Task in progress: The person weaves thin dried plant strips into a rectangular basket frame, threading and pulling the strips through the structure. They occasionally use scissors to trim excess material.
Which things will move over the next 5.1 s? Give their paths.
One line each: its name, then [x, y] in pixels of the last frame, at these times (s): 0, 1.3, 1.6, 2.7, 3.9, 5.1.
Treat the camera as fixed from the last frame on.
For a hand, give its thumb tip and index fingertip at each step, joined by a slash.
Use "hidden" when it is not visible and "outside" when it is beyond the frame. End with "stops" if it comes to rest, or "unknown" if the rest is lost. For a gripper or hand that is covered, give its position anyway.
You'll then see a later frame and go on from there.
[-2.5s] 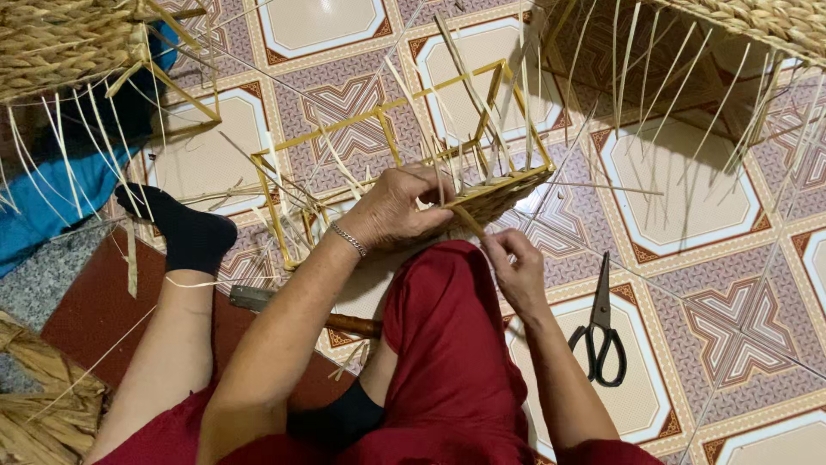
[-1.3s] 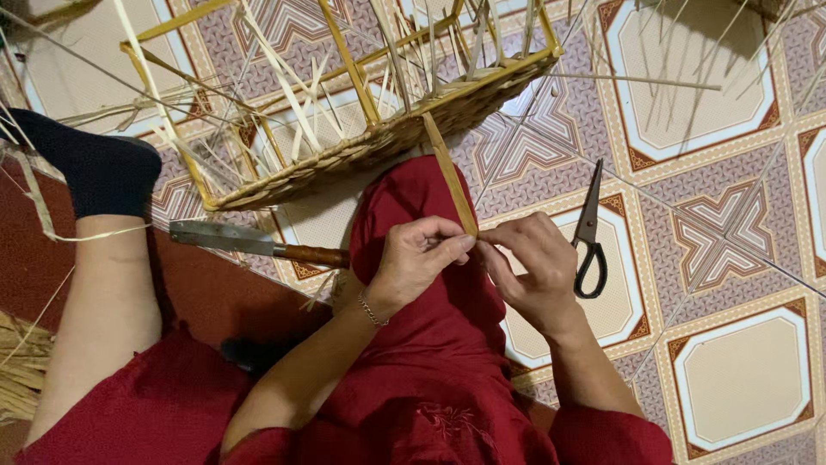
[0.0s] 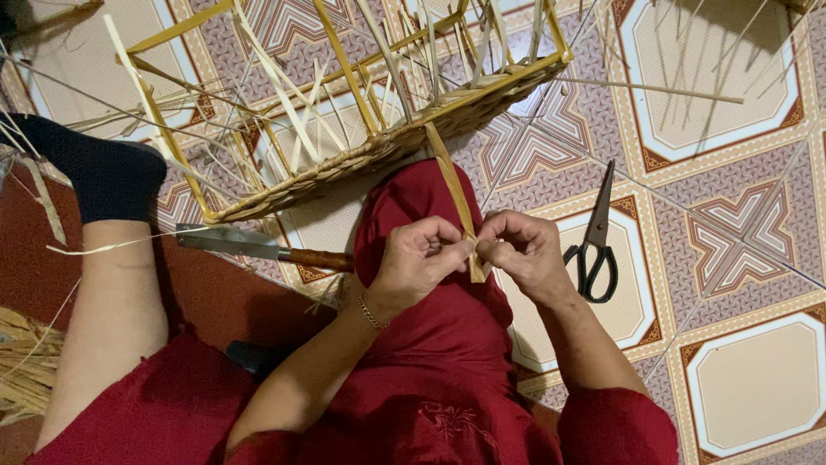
partly woven basket with yellow rectangular frame: [355, 106] [371, 96] [375, 90] [376, 90] [374, 93] [369, 94]
flat tan dried plant strip: [457, 196] [384, 185] [347, 198] [531, 258] [453, 62] [432, 91]
thin pale plant sliver: hidden [556, 144] [552, 190] hidden hidden hidden
left hand: [468, 246]/[465, 247] [342, 217]/[350, 217] [299, 225]/[305, 227] [384, 155]/[387, 125] [433, 109]/[429, 104] [446, 151]/[430, 125]
right hand: [485, 245]/[481, 248] [618, 140]/[621, 135] [611, 106]/[624, 100] [596, 345]/[590, 299] [462, 190]/[469, 173] [449, 167]/[462, 159]

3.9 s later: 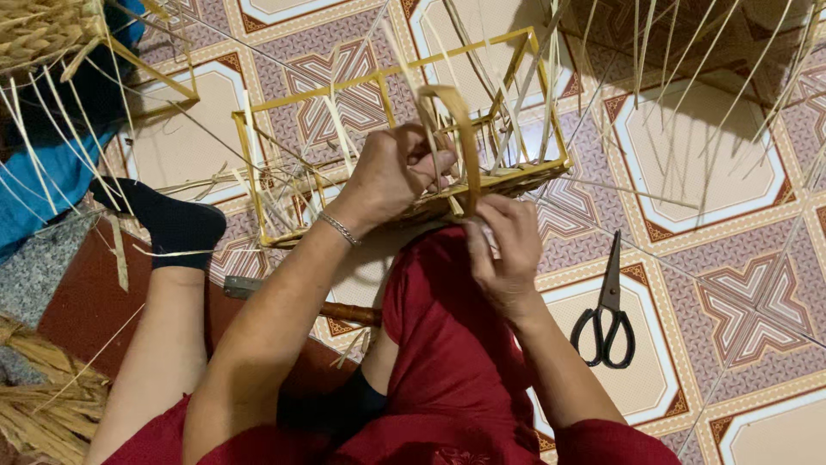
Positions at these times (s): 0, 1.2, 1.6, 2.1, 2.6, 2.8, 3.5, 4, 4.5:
flat tan dried plant strip: [462, 123] [446, 145] [473, 152] [506, 244] [472, 209] [467, 209] [554, 280] [462, 197] [452, 156]
left hand: [447, 157]/[444, 153] [457, 190]/[445, 171] [434, 202]/[422, 113] [441, 202]/[441, 170] [450, 198]/[446, 182] [448, 195]/[438, 192] [417, 160]/[430, 143] [441, 167]/[448, 137] [451, 149]/[454, 148]
right hand: [471, 220]/[476, 203] [460, 203]/[471, 196] [473, 228]/[478, 223] [533, 291]/[537, 291] [473, 219]/[474, 216] [474, 225]/[474, 225] [634, 298]/[611, 315] [476, 213]/[469, 238] [483, 211]/[485, 190]

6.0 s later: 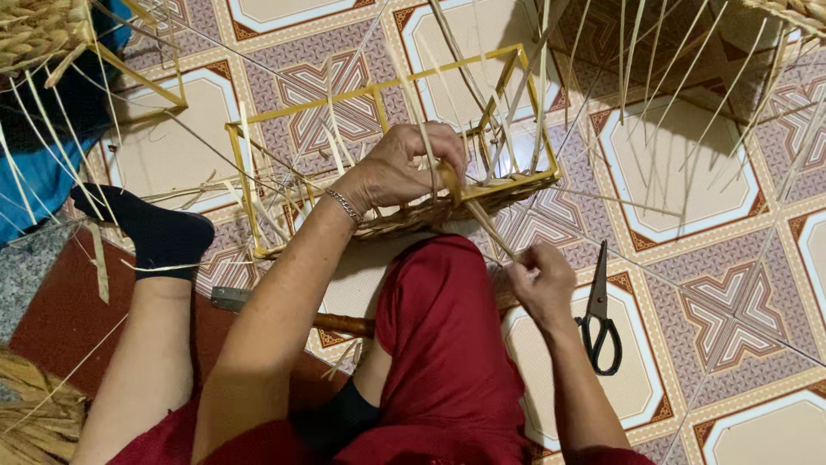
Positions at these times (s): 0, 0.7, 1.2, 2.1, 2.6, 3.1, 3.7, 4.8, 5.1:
flat tan dried plant strip: [488, 226] [480, 209] [488, 221] [488, 207] [474, 135] [481, 147] [473, 140] [479, 211] [493, 228]
left hand: [460, 183]/[456, 180] [467, 185]/[462, 189] [463, 176]/[464, 179] [463, 177]/[476, 144] [475, 179]/[466, 170] [472, 194]/[469, 178] [474, 182]/[473, 165] [465, 214]/[466, 191] [464, 207]/[463, 196]
right hand: [520, 264]/[525, 267] [481, 214]/[485, 214] [501, 237]/[503, 240] [506, 242]/[504, 267] [479, 222]/[482, 210] [482, 219]/[483, 203] [478, 214]/[484, 217] [484, 221]/[489, 228] [514, 238]/[518, 237]

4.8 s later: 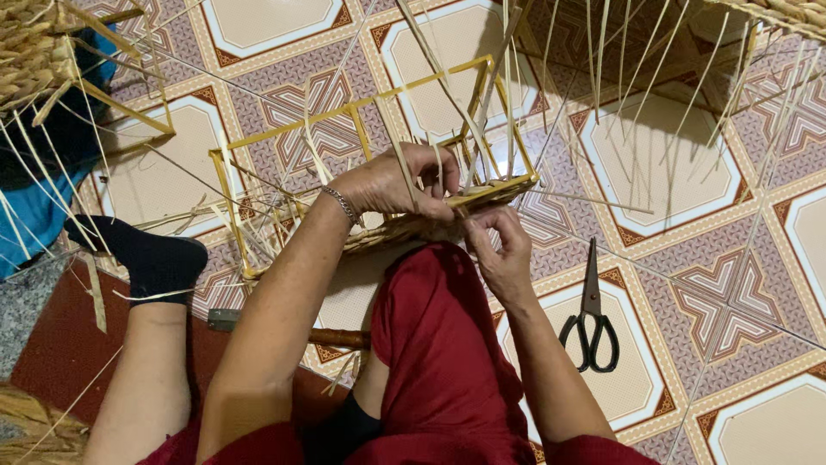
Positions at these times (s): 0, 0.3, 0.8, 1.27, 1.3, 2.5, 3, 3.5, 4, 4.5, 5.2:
flat tan dried plant strip: [463, 216] [478, 231] [505, 251] [460, 211] [460, 211] [466, 178] [460, 189] [497, 223] [509, 231] [482, 215] [462, 222]
left hand: [448, 219]/[449, 196] [447, 212]/[446, 202] [438, 189]/[456, 170] [444, 188]/[458, 171] [443, 188]/[459, 174] [468, 192]/[465, 176] [454, 187]/[468, 189] [459, 196]/[478, 179] [476, 185]/[476, 188] [472, 178]/[468, 191] [369, 226]/[367, 217]
right hand: [469, 225]/[474, 231] [499, 240]/[503, 239] [574, 285]/[564, 294] [476, 216]/[469, 231] [475, 212]/[467, 227] [482, 217]/[488, 200] [477, 208]/[488, 200] [527, 243]/[526, 251] [538, 256]/[547, 243] [487, 215]/[494, 225] [566, 314]/[585, 314]

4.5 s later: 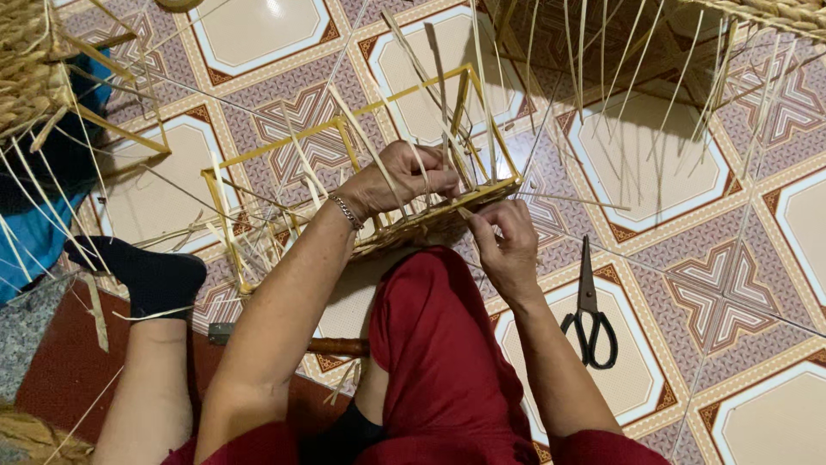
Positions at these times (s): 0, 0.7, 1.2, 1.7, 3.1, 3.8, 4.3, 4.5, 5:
partly woven basket with yellow rectangular frame: [364, 181] [369, 188] [352, 176] [338, 185] stops
flat tan dried plant strip: [466, 214] [449, 225] stops
black scissors: [587, 306] [582, 306] [581, 289] [604, 294] [486, 260] [480, 253] [575, 266] [596, 264] [575, 269]
left hand: [455, 180]/[453, 193] [358, 231]/[355, 222] [427, 230]/[406, 219] [416, 210]/[399, 213] [402, 224]/[410, 223] [397, 222]/[408, 222] [390, 272]/[387, 267] [330, 282]/[330, 274] [263, 260]/[254, 251]
right hand: [473, 216]/[481, 225] [561, 312]/[579, 311] [580, 316]/[597, 303] [623, 300]/[600, 291] [519, 257]/[516, 268] [511, 249]/[511, 264] [601, 279]/[577, 271] [592, 280]/[596, 263] [568, 284]/[582, 261]

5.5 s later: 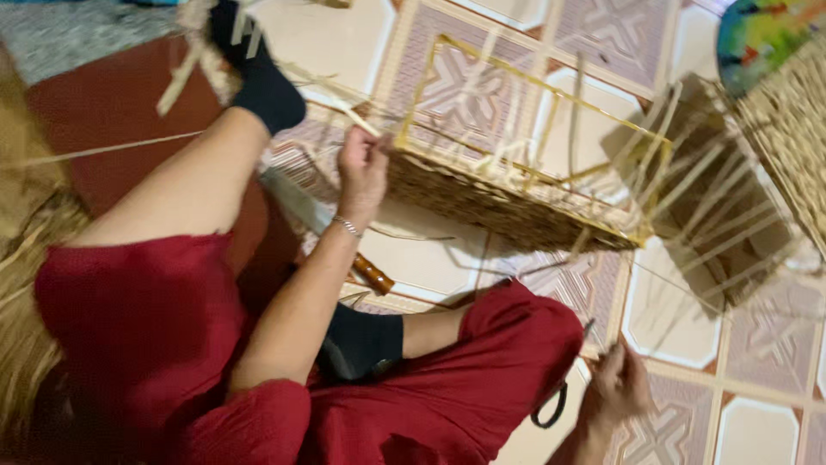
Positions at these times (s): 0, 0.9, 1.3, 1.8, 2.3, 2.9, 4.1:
partly woven basket with yellow rectangular frame: [527, 155] [578, 174] [560, 163] [581, 170] [568, 168] [563, 166] [575, 167]
flat tan dried plant strip: [578, 244] [602, 271] [643, 286] [670, 289] [654, 238] [634, 215] [638, 262]
left hand: [391, 135]/[379, 146] [626, 229]/[642, 213] [616, 184]/[621, 174] [641, 205]/[642, 200] [626, 221]/[632, 224] [602, 232]/[611, 217] [585, 245]/[639, 196]
right hand: [619, 349]/[623, 342] [566, 281]/[573, 271] [594, 318]/[601, 298] [625, 316]/[613, 325] [625, 271]/[610, 267] [590, 255]/[599, 265] [569, 256]/[591, 248]

